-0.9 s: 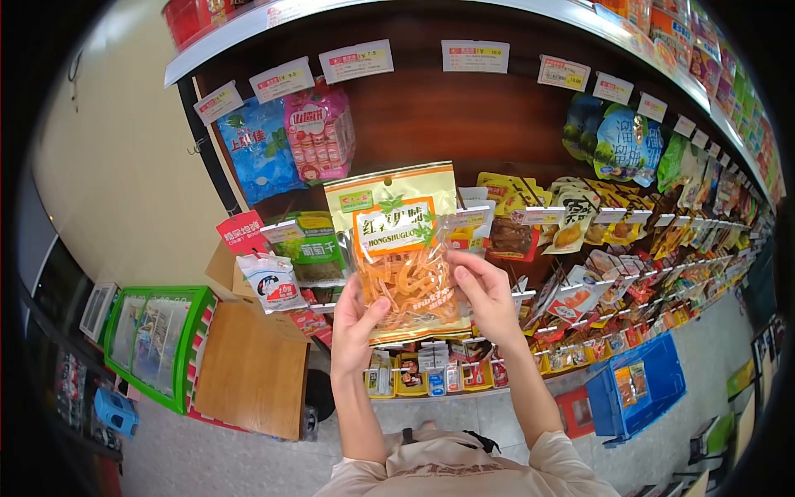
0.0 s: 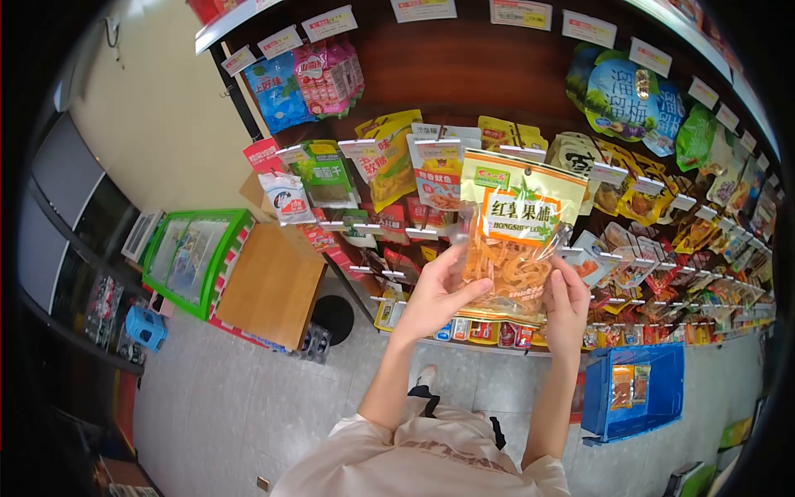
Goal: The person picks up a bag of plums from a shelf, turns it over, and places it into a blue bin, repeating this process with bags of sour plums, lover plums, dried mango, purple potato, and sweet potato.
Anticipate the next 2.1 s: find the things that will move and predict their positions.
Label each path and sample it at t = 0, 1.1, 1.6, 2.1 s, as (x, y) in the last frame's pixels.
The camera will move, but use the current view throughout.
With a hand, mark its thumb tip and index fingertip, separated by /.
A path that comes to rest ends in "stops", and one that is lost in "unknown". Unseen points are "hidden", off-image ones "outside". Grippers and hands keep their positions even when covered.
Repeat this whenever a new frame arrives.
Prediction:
bag of dried sweet potato strips: (515, 236) (468, 338) (558, 427) (594, 447)
left hand: (489, 284)/(483, 242) (438, 378)/(438, 343) (538, 452)/(541, 433) (589, 463)/(586, 454)
right hand: (555, 272)/(546, 257) (513, 368)/(508, 346) (573, 449)/(575, 433) (604, 458)/(603, 450)

